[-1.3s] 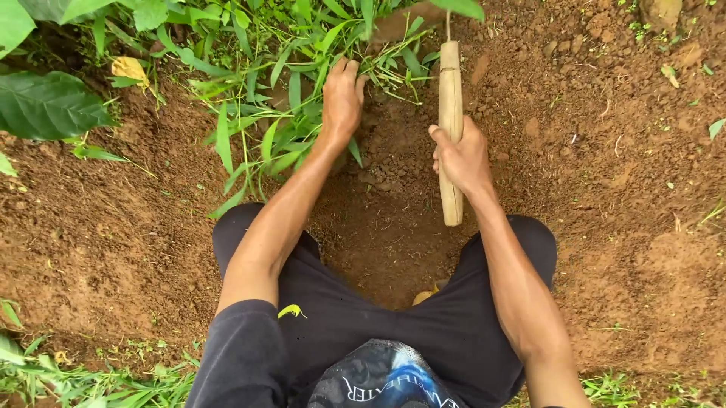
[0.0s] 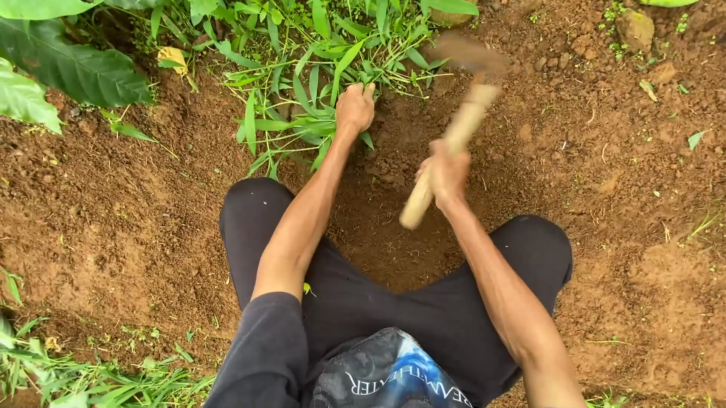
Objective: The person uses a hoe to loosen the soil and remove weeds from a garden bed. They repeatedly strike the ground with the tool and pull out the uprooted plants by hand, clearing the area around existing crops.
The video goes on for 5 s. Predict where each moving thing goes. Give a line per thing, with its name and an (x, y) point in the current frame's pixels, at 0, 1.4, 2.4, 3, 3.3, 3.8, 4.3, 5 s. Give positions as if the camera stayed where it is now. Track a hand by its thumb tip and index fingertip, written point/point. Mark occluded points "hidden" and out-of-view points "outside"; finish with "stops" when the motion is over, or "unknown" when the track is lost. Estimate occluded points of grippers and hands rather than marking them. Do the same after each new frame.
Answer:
hand hoe with wooden handle: (465, 122) (424, 123) (409, 113) (417, 116) (417, 120) (400, 118) (386, 127) (412, 127)
bunch of green grassy weeds: (327, 119) (329, 125) (328, 130) (331, 130) (335, 132) (330, 131) (332, 134) (337, 136)
right hand: (436, 142)/(436, 144) (409, 153)/(413, 153) (396, 126)/(395, 136) (400, 130)/(400, 142) (401, 134)/(402, 146) (386, 127)/(388, 142) (369, 133)/(370, 147) (398, 135)/(397, 146)

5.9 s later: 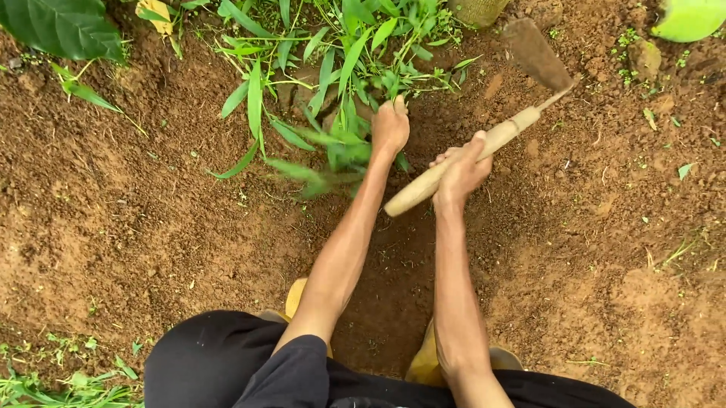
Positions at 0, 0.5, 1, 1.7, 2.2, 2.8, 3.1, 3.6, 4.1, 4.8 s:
hand hoe with wooden handle: (501, 134) (478, 132) (439, 134) (476, 124) (493, 132) (438, 140) (478, 121) (444, 139) (495, 146) (429, 141)
bunch of green grassy weeds: (363, 142) (388, 158) (386, 159) (387, 158) (388, 157) (388, 159) (383, 159) (385, 169) (363, 171) (358, 167)
left hand: (397, 98)/(402, 108) (396, 108)/(406, 124) (401, 106)/(410, 126) (400, 108)/(409, 128) (397, 110)/(407, 127) (395, 111)/(404, 121) (393, 111)/(400, 117) (402, 125)/(399, 132) (387, 120)/(409, 65) (386, 118)/(385, 95)
right hand: (470, 135)/(460, 139) (453, 141)/(445, 144) (433, 147)/(426, 150) (452, 142)/(442, 143) (457, 142)/(444, 148) (437, 151)/(426, 159) (455, 139)/(442, 145) (431, 153)/(423, 165) (482, 153)/(468, 156) (418, 153)/(412, 163)

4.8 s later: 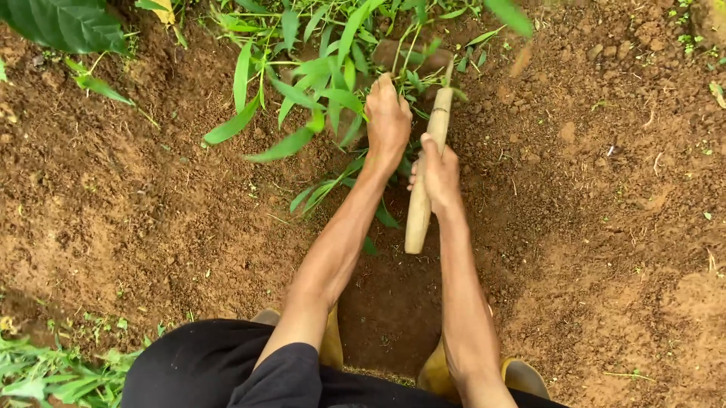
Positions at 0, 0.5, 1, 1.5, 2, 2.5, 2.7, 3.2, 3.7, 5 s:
hand hoe with wooden handle: (438, 122) (435, 104) (470, 102) (464, 109) (488, 108) (455, 130) (439, 140) (484, 133) (501, 127) (449, 153)
bunch of green grassy weeds: (363, 153) (361, 154) (357, 153) (357, 158) (360, 180) (361, 180) (362, 177) (363, 175) (364, 173) (366, 182)
left hand: (393, 99)/(392, 72) (400, 108)/(396, 86) (402, 112)/(398, 90) (401, 115)/(399, 96) (396, 128)/(399, 110) (402, 133)/(402, 116) (406, 133)/(405, 119) (401, 128)/(400, 112) (410, 132)/(406, 113) (429, 150)/(426, 145)
right hand: (426, 136)/(420, 148) (423, 125)/(420, 136) (440, 126)/(434, 133) (437, 130)/(432, 135) (459, 129)/(450, 131) (428, 152)/(422, 165) (427, 156)/(421, 170) (467, 138)/(457, 148) (479, 141)/(467, 142) (434, 171)/(424, 175)

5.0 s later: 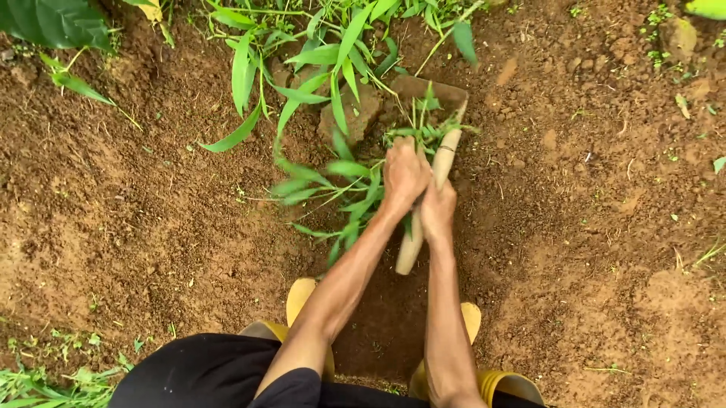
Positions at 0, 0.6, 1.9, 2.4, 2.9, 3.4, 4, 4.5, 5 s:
hand hoe with wooden handle: (444, 159) (583, 154) (520, 57) (485, 49) (451, 81) (450, 86) (454, 97) (442, 95) (454, 96)
bunch of green grassy weeds: (363, 187) (385, 258) stops
clump of long-leaved green weeds: (425, 23) hidden (389, 76) (383, 75) (360, 69) (364, 100) (366, 114) (366, 115) (367, 120)
left hand: (424, 155)/(420, 151) (452, 203)/(445, 202) (408, 46)/(409, 53) (412, 63)/(413, 68) (450, 26)/outside (402, 39)/(412, 53) (407, 75)/(410, 72) (409, 72)/(415, 89) (410, 69)/(411, 77)
right hand: (430, 176)/(419, 180) (550, 167)/(540, 170) (484, 78)/(471, 82) (465, 67)/(453, 79) (432, 103)/(427, 115) (432, 100)/(434, 106) (435, 118)/(440, 122) (423, 115)/(424, 127) (440, 121)/(434, 121)

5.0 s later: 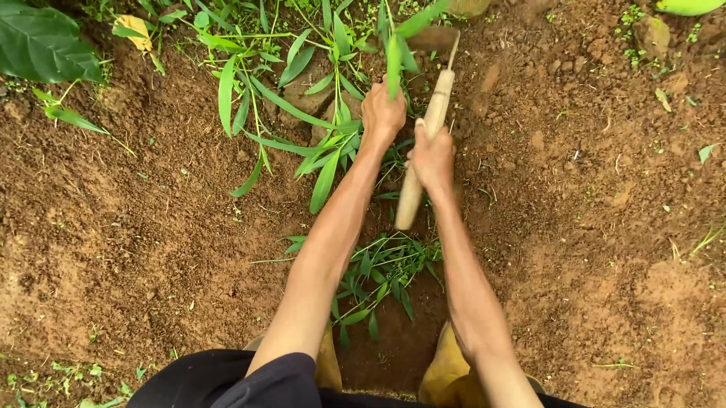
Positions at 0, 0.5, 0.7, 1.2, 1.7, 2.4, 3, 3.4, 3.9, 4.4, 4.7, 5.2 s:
hand hoe with wooden handle: (438, 105) (490, 103) (433, 117) (438, 117) (461, 78) (443, 75) (461, 71) (480, 119) (451, 143) (454, 166) (489, 107) (437, 163)
clump of long-leaved green weeds: (356, 134) (357, 132) (355, 136) (364, 140) (367, 151) (368, 151) (366, 154) (367, 152) (374, 154) (384, 155) (380, 153) (376, 155)
left hand: (394, 83)/(396, 89) (402, 100)/(397, 94) (404, 100)/(402, 107) (401, 125)/(400, 119) (400, 133)/(397, 122) (406, 132)/(396, 119) (404, 130)/(397, 120) (400, 121)/(397, 119) (416, 107)/(394, 111) (413, 95)/(398, 116) (401, 105)/(400, 134) (392, 106)/(400, 134)
right hand: (426, 130)/(420, 130) (448, 119)/(450, 113) (416, 134)/(415, 138) (425, 135)/(425, 140) (449, 97)/(455, 101) (430, 91)/(431, 95) (449, 94)/(458, 92) (461, 135)/(464, 136) (436, 154)/(431, 162) (441, 180)/(437, 185) (470, 120)/(460, 130) (424, 175)/(424, 182)

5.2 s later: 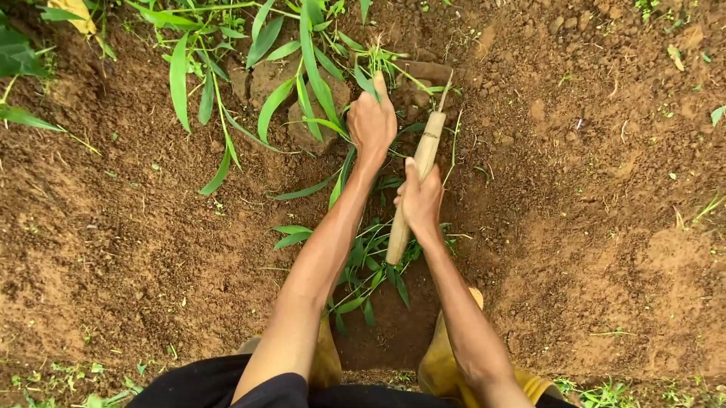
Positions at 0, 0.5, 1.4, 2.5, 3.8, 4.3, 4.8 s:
hand hoe with wooden handle: (428, 145) (465, 91) (440, 82) (461, 92) (470, 98) (476, 74) (481, 75)
clump of long-leaved green weeds: (360, 142) (368, 170) (398, 173) (415, 215) stops
left hand: (375, 83)/(386, 113) (391, 119)/(395, 153) (402, 143)/(397, 158) (421, 184)/(420, 186) (360, 81)/(342, 54) (361, 81)/(344, 57) (434, 21)/outside
right hand: (414, 160)/(414, 166) (441, 109)/(430, 121) (425, 106)/(430, 109) (448, 109)/(446, 121) (450, 118)/(457, 124) (456, 95)/(467, 100) (465, 99)/(474, 104)

